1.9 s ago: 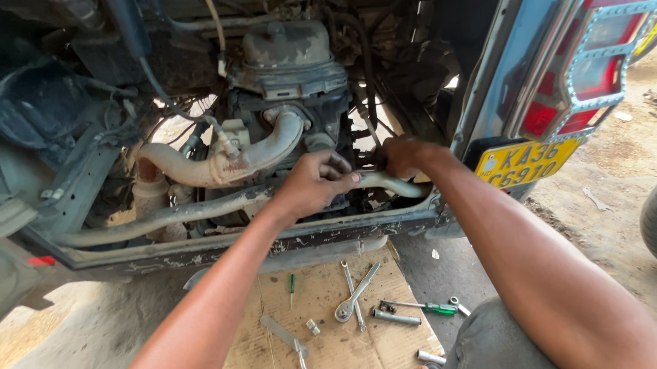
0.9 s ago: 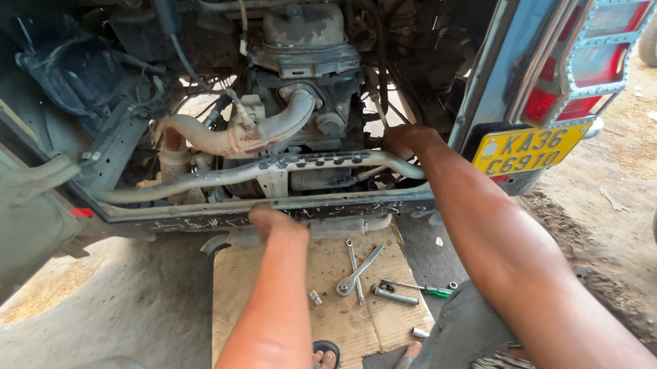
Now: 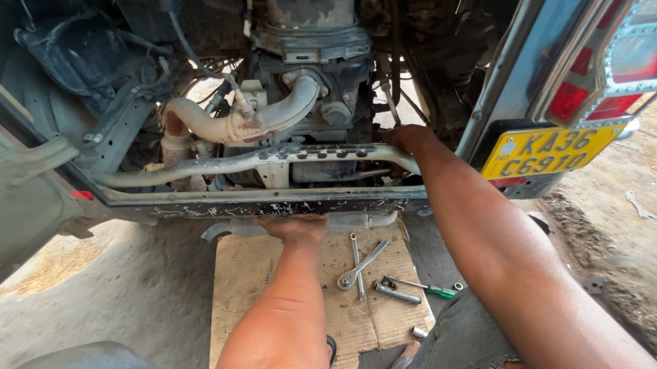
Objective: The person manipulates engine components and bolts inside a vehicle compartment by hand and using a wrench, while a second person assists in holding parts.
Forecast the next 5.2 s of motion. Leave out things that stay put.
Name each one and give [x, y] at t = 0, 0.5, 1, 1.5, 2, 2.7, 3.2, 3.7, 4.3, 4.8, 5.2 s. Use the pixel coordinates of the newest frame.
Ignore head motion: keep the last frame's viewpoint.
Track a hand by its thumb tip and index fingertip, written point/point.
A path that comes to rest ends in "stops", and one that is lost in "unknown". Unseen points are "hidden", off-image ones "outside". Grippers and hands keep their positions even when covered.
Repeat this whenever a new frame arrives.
left hand: [254, 217]/[290, 198] [248, 219]/[276, 174] [248, 218]/[278, 175] [250, 218]/[283, 175] [251, 204]/[281, 175] [254, 205]/[281, 179] [256, 206]/[287, 179] [257, 206]/[285, 180] [263, 208]/[290, 183] [269, 196]/[290, 181] [269, 199]/[289, 182]
right hand: [389, 155]/[392, 151] [393, 159]/[396, 155] [388, 160]/[392, 156] [388, 163]/[391, 158] [380, 169]/[385, 167] [375, 169]/[380, 169] [378, 166]/[383, 165] [377, 170]/[383, 169] [384, 169]/[385, 169] [383, 162]/[382, 167] [387, 157]/[388, 164]

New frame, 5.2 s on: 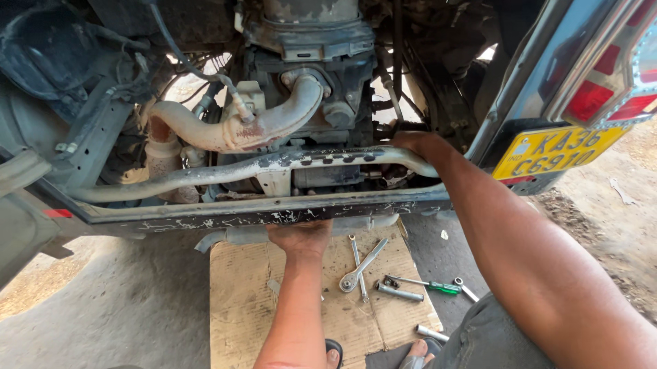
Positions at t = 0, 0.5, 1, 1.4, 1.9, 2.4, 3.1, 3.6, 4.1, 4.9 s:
chrome ratchet wrench: [363, 265] [363, 265] [363, 265] [363, 265] [363, 265] [380, 251] [379, 265] [415, 257] [472, 182] [409, 125]
left hand: [267, 206]/[288, 187] [265, 208]/[291, 182] [324, 229]/[332, 222] [378, 220]/[409, 221] [409, 236]/[416, 246] [368, 278]/[363, 268] [364, 279]/[364, 269] [410, 264]/[409, 261] [423, 181]/[421, 175] [379, 148]/[370, 155]
right hand: [386, 155]/[387, 162] [391, 156]/[391, 165] [403, 123]/[408, 118] [404, 278]/[389, 236] [419, 268]/[413, 236] [434, 268]/[433, 269] [427, 273]/[425, 270] [428, 242]/[435, 255] [470, 167]/[477, 157] [414, 104]/[432, 87]

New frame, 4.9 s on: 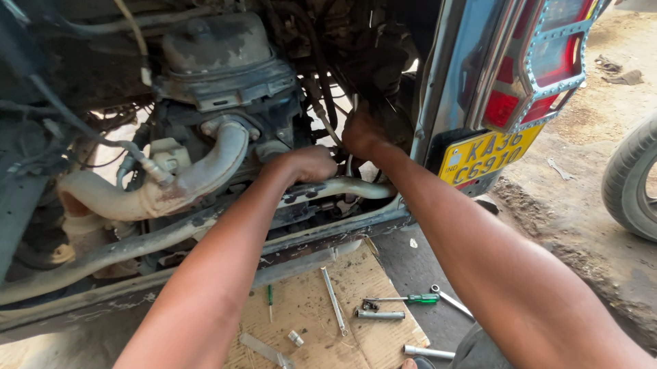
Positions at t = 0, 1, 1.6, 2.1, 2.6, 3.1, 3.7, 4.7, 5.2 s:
left hand: [326, 172]/[321, 180] [335, 181]/[338, 167] [335, 184]/[338, 167] [332, 193]/[335, 175] [335, 203]/[336, 185] [323, 207]/[332, 175] [325, 206]/[329, 179] [325, 203]/[339, 181] [332, 203]/[335, 180]
right hand: [351, 123]/[366, 104] [335, 134]/[344, 128] [335, 116]/[336, 126] [345, 105]/[370, 111] [346, 141]/[353, 142] [341, 146]/[360, 127] [338, 156]/[340, 156] [346, 143]/[344, 153] [343, 116]/[344, 133]

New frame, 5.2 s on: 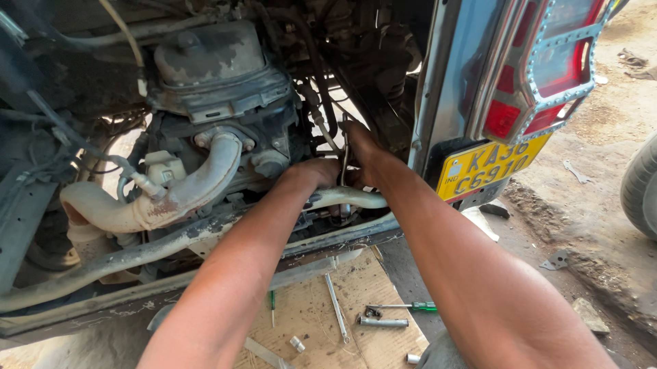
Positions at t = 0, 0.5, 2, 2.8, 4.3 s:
left hand: [332, 214]/[336, 188] [344, 207]/[347, 172] [335, 212]/[341, 195] [337, 200]/[340, 194] [326, 213]/[329, 183]
right hand: [343, 123]/[346, 139] [346, 103]/[339, 120] [351, 124]/[345, 141] [344, 107]/[343, 115] [339, 166]/[341, 167]

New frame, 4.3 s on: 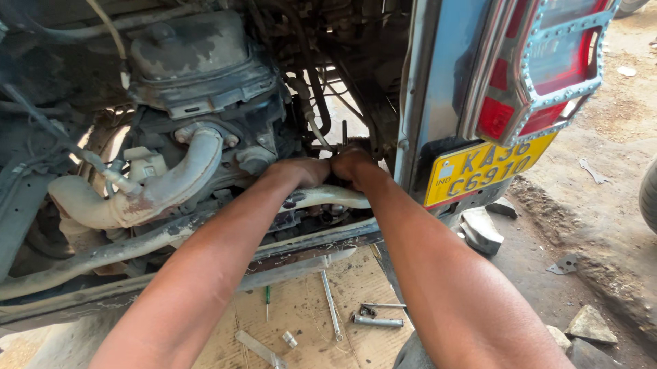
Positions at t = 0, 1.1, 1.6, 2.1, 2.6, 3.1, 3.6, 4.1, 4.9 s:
chrome ratchet wrench: [344, 162] [336, 157] [332, 163] [335, 183] [332, 182] [342, 156] [339, 162] [336, 169] [334, 157]
left hand: [313, 215]/[319, 184] [318, 198]/[323, 180] [325, 192]/[326, 179] [335, 190]/[330, 194] [342, 182]/[336, 201] [336, 179]/[328, 189] [331, 181]/[323, 188] [329, 183]/[322, 187] [326, 185]/[321, 185]
right hand: [329, 166]/[333, 166] [329, 179]/[331, 168] [319, 161]/[326, 162] [323, 183]/[327, 172] [339, 177]/[339, 163] [335, 145]/[360, 116] [335, 152]/[330, 162] [327, 179]/[326, 182] [329, 179]/[332, 166]

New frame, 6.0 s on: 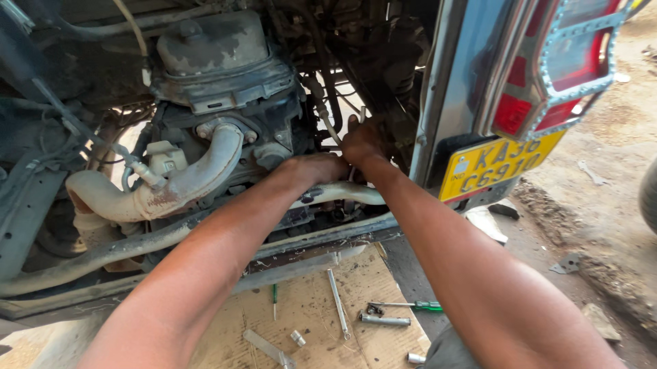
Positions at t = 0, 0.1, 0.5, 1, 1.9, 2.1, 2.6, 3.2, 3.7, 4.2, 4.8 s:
left hand: [347, 186]/[343, 181] [346, 185]/[342, 179] [340, 192]/[337, 185] [338, 194]/[336, 184] [336, 191]/[335, 173] [335, 191]/[335, 173] [335, 189]/[335, 169] [335, 183]/[335, 169] [347, 193]/[341, 165] [339, 189]/[340, 166] [337, 191]/[338, 172]
right hand: [349, 118]/[357, 134] [348, 122]/[353, 137] [352, 143]/[350, 150] [351, 165]/[354, 162] [346, 174]/[349, 174] [347, 174]/[349, 173] [343, 175]/[344, 175] [348, 173]/[346, 166] [342, 168]/[344, 168] [351, 151]/[354, 135] [348, 161]/[357, 144]

